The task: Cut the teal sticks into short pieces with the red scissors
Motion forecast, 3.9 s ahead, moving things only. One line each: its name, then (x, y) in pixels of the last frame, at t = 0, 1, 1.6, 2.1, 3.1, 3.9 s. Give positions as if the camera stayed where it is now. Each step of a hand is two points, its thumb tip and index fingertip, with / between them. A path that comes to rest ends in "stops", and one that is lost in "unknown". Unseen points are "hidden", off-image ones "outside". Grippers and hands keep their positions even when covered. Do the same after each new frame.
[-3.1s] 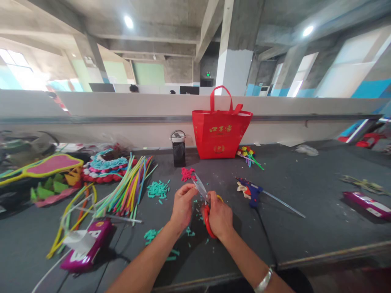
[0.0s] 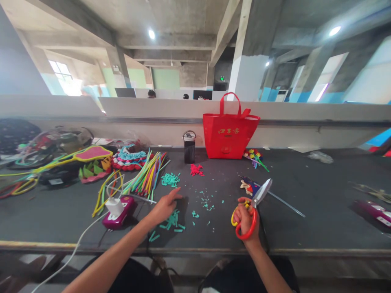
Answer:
left hand: (173, 202)/(181, 188) (175, 190)/(183, 181) (177, 192)/(183, 179) (181, 191)/(186, 181) (192, 176)/(191, 174) (205, 177)/(205, 175)

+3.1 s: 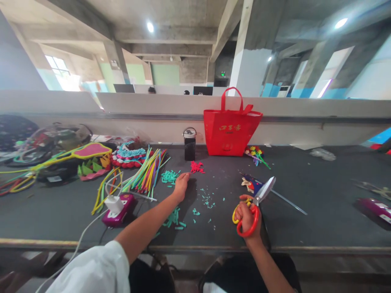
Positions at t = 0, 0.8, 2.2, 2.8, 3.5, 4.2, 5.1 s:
tiny teal scraps: (207, 200) (207, 200) (207, 200) (207, 200) (207, 200) (213, 233) hidden
left hand: (193, 174)/(192, 172) (206, 175)/(206, 173) (222, 191)/(222, 200) (242, 179)/(243, 179) (213, 202)/(212, 207) (217, 237)/(213, 215) (222, 248)/(225, 228)

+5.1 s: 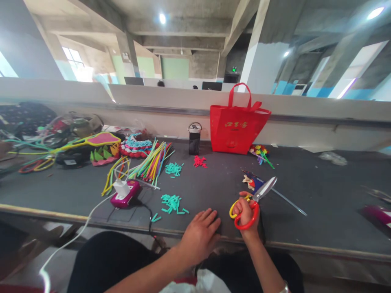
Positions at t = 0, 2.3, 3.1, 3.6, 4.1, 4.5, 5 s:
red scissors: (252, 203) (253, 203) (253, 204) (252, 203) (251, 202) (251, 202) (230, 179)
pile of short teal sticks: (172, 203) (172, 203) (180, 204) (189, 198) (203, 190) (203, 185) (204, 177)
left hand: (216, 235)/(221, 218) (191, 271)/(188, 273) (170, 200)/(178, 193) (198, 208)/(191, 190) (208, 176)/(206, 171) (200, 200)/(202, 196) (211, 179)/(211, 177)
right hand: (239, 197)/(241, 195) (238, 197)/(241, 195) (238, 197)/(241, 195) (238, 197)/(241, 196) (238, 196)/(241, 195) (239, 194)/(241, 194) (222, 177)/(223, 172)

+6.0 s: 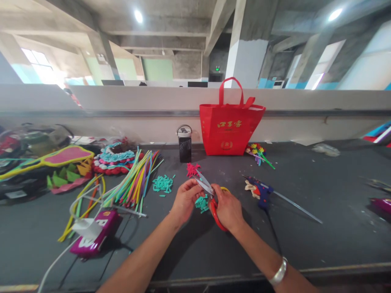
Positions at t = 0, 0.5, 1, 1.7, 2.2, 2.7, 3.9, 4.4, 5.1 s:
red scissors: (212, 200) (211, 201) (211, 201) (214, 199) (218, 193) (222, 191) (222, 218) stops
short teal stick: (200, 183) (201, 184) (201, 185) (200, 181) (208, 192) (210, 191) (210, 194) stops
left hand: (204, 187)/(201, 186) (206, 188)/(203, 189) (206, 189)/(203, 189) (203, 186)/(201, 185) (209, 197)/(208, 198) (211, 195)/(208, 195) (215, 200)/(213, 199) stops
right hand: (214, 200)/(211, 188) (213, 199)/(211, 187) (213, 199)/(211, 188) (213, 197)/(211, 189) (208, 190)/(206, 192) (210, 186)/(210, 192) (222, 215)/(222, 204) stops

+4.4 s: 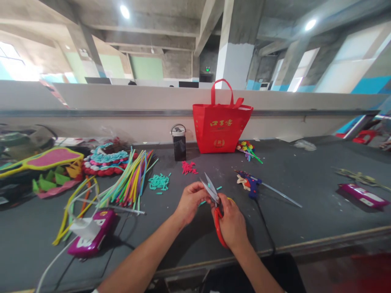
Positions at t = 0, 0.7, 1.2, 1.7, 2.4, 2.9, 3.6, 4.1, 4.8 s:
red scissors: (216, 208) (218, 207) (226, 197) (230, 195) (228, 196) (216, 213) stops
short teal stick: (206, 186) (207, 188) (212, 193) (216, 194) (212, 192) (208, 188) (210, 189) (208, 190) (207, 192)
left hand: (212, 192)/(208, 192) (211, 191)/(208, 191) (213, 199)/(212, 199) (216, 200)/(214, 199) (212, 198)/(210, 198) (210, 192)/(209, 193) (212, 196)/(212, 197) stops
right hand: (217, 207)/(216, 197) (219, 206)/(217, 196) (216, 194)/(217, 185) (218, 192)/(220, 184) (217, 192)/(219, 185) (213, 209)/(215, 196) (216, 210)/(215, 198) (218, 212)/(214, 201) (215, 212)/(213, 202)

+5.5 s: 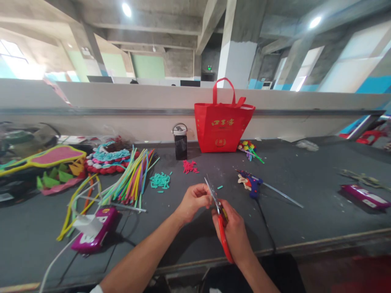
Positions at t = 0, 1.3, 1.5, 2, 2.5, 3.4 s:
red scissors: (220, 216) (223, 188) (227, 187) (222, 192) (213, 205) (213, 204)
short teal stick: (209, 190) (210, 188) (211, 191) (208, 185) (202, 183) (204, 183)
left hand: (215, 200)/(213, 199) (211, 193)/(209, 192) (211, 191)/(211, 190) (209, 189)/(208, 190) (206, 186)/(205, 186) (208, 188)/(205, 188)
right hand: (216, 212)/(212, 204) (213, 187)/(216, 177) (216, 186)/(218, 178) (215, 190)/(218, 180) (215, 205)/(214, 192) (215, 205)/(213, 193)

